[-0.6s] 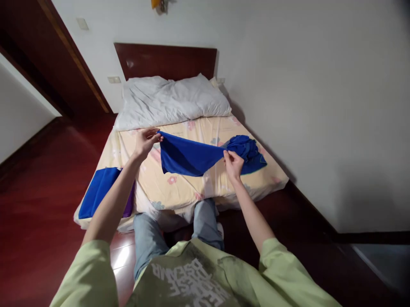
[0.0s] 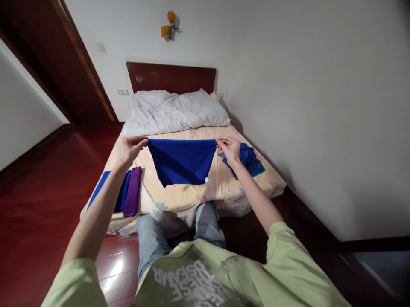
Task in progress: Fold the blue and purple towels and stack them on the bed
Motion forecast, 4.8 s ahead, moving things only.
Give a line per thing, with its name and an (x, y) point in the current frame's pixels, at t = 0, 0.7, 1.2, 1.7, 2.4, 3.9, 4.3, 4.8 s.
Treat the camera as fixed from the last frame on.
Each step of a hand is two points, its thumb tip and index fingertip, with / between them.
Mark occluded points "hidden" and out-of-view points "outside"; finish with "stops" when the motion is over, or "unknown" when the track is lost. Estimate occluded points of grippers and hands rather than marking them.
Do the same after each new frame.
blue towel: (183, 160) (187, 197) (181, 145) (180, 184) (180, 184) (180, 194) stops
left hand: (149, 140)/(147, 138) (152, 173)/(151, 174) (149, 137)/(148, 138) (165, 198)/(162, 202) (163, 199)/(160, 202) (164, 168)/(163, 170) (164, 165)/(164, 167) (165, 167)/(166, 166)
right hand: (216, 139)/(218, 138) (220, 166)/(222, 166) (212, 136)/(213, 137) (197, 194)/(201, 195) (201, 191)/(204, 193) (193, 167)/(193, 167) stops

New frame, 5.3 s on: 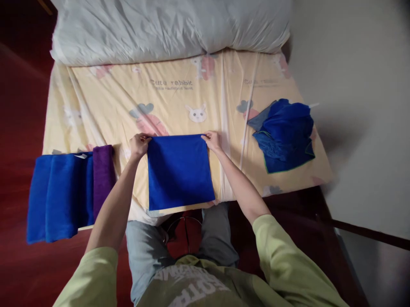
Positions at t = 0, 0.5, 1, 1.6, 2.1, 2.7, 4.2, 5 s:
left hand: (150, 139)/(150, 137) (150, 135)/(150, 133) (172, 149)/(166, 138) (184, 175)/(182, 162) (165, 199)/(160, 184) (162, 203)/(159, 189) (149, 223)/(158, 210) (148, 207)/(150, 203)

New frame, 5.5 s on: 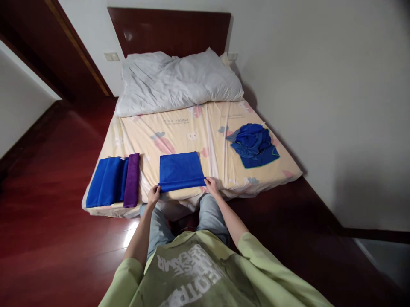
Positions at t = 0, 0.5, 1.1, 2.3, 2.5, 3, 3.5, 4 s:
left hand: (160, 186)/(161, 188) (159, 186)/(160, 187) (160, 186)/(160, 187) (161, 187)/(161, 188) (161, 187)/(161, 188) (161, 187)/(160, 188) (163, 192)/(168, 186) (162, 191)/(167, 183)
right hand: (204, 178)/(203, 180) (205, 178)/(203, 179) (204, 178)/(203, 179) (204, 179)/(204, 179) (204, 179)/(204, 178) (204, 179)/(203, 179) (203, 187)/(198, 181) (202, 185)/(198, 178)

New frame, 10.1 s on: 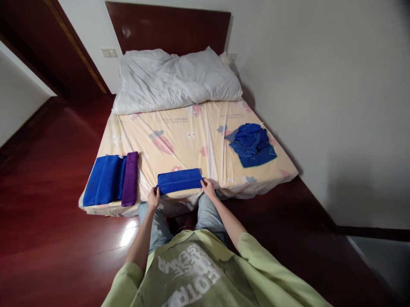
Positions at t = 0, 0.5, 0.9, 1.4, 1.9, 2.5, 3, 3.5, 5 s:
blue towel: (179, 181) (180, 181) (179, 181) (179, 181) (179, 180) (179, 183) (180, 182) (179, 183) (126, 183)
left hand: (159, 188)/(159, 189) (159, 188)/(157, 186) (160, 190)/(164, 188) (162, 197)/(162, 186) (159, 191)/(160, 186) (157, 183)/(159, 186) (158, 181)/(157, 182) (161, 187)/(161, 183) (124, 206)/(127, 200)
right hand: (202, 180)/(201, 184) (202, 181)/(202, 179) (201, 184)/(196, 182) (203, 189)/(197, 181) (204, 185)/(199, 179) (202, 179)/(201, 182) (200, 180)/(201, 182) (200, 186)/(197, 182) (128, 159)/(127, 162)

